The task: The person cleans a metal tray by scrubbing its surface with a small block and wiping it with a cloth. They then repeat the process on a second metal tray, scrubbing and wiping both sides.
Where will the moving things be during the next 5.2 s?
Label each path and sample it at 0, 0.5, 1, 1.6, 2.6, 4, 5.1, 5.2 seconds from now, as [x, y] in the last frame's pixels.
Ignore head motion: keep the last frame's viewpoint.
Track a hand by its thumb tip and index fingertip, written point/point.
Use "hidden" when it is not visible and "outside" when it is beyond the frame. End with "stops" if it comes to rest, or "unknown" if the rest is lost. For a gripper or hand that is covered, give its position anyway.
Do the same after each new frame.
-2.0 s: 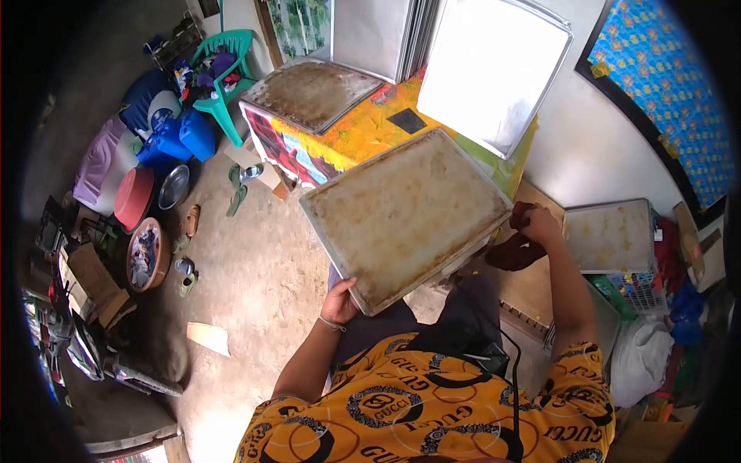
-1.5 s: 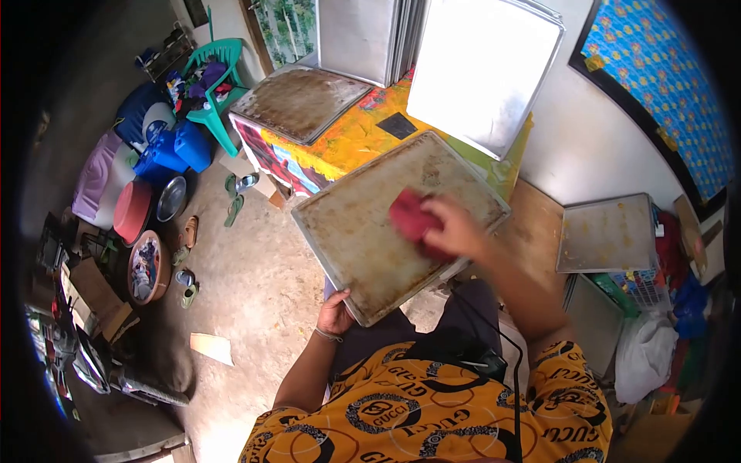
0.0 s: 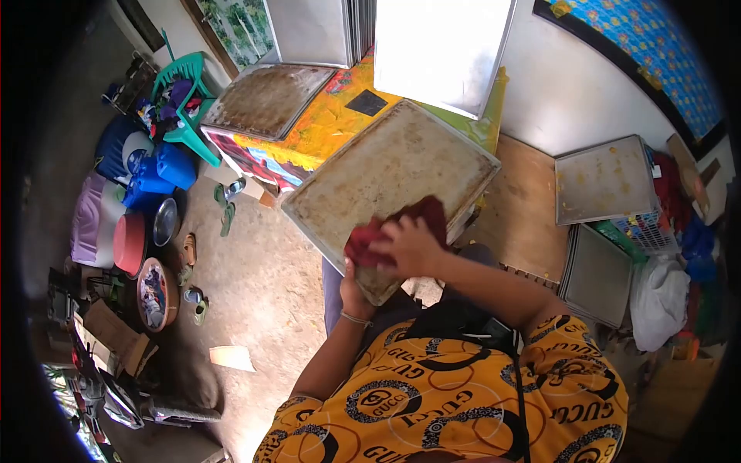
stained metal baking tray: [390, 197] [390, 192] [385, 192] [389, 196] [422, 210] [421, 221] [317, 229] [305, 208]
dark red cloth: [396, 233] [381, 232] [398, 139] [426, 131] [485, 248] [477, 287] [470, 43] [473, 51]
left hand: [347, 260]/[368, 250] [349, 261]/[377, 247] [355, 256]/[372, 252] [349, 258]/[367, 258] [354, 260]/[359, 249] [337, 285]/[309, 259] [220, 405]/[192, 355] [208, 394]/[185, 344]
right hand: [385, 266]/[379, 243] [366, 268]/[360, 246] [372, 146]/[379, 129] [396, 130]/[407, 114] [485, 243]/[490, 224] [477, 268]/[460, 278] [471, 19]/[462, 11] [482, 18]/[467, 17]

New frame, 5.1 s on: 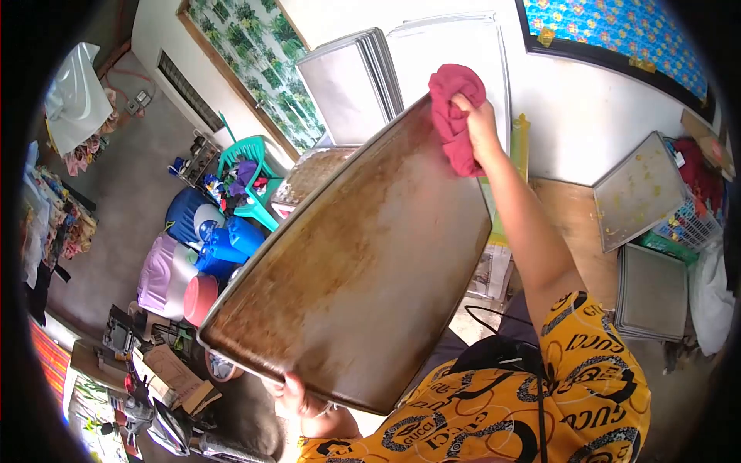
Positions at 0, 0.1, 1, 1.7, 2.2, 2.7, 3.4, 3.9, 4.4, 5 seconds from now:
stained metal baking tray: [361, 260] [355, 250] [467, 146] [459, 154] [467, 165] [422, 192] [400, 218] [423, 227] [448, 245] [456, 247]
dark red cloth: [457, 116] [465, 119] [372, 155] [509, 35] [518, 79] [453, 96] [499, 40] [412, 169] [531, 241] [483, 273]
left hand: [284, 372]/[272, 339] [277, 369]/[267, 336] [393, 200]/[367, 178] [416, 186]/[405, 172] [418, 209]/[398, 185] [351, 297]/[359, 266] [327, 285]/[334, 232] [361, 319]/[360, 258] [393, 300]/[395, 255] [389, 301]/[388, 267]
right hand: [451, 97]/[446, 91] [462, 91]/[454, 92] [362, 164]/[330, 120] [525, 10]/[526, 7] [538, 69]/[525, 71] [487, 63]/[485, 68] [538, 18]/[495, 7] [380, 176]/[382, 139] [526, 223]/[536, 227] [470, 301]/[460, 274]

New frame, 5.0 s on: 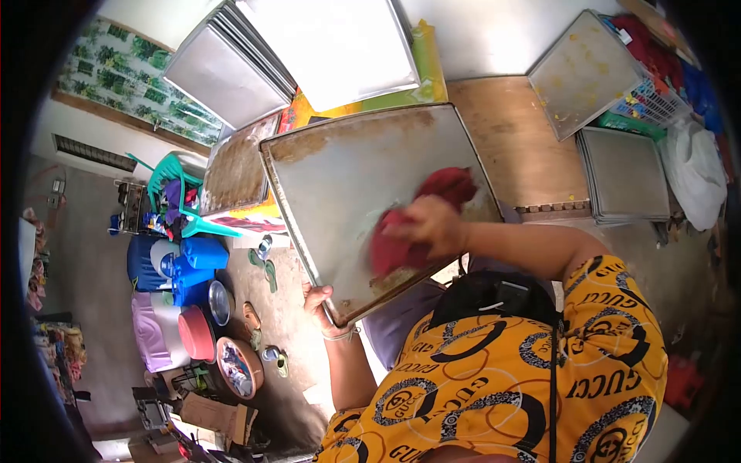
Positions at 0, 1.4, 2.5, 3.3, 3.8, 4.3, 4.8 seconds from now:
stained metal baking tray: [376, 203] [419, 226] [384, 319] [307, 234] [257, 121] [329, 170] outside
dark red cloth: [419, 220] [334, 287] [409, 131] stops
left hand: [324, 293]/[310, 256] [319, 354]/[302, 332] [289, 392]/[304, 372] [203, 285]/[210, 279] [288, 264]/[217, 234] [216, 255]/[229, 244] [313, 170]/[313, 173]
right hand: [416, 256]/[390, 235] [341, 337]/[297, 318] [432, 223]/[435, 218] [458, 72]/[424, 92] [578, 132]/[529, 90] [549, 133]/[540, 107] unknown

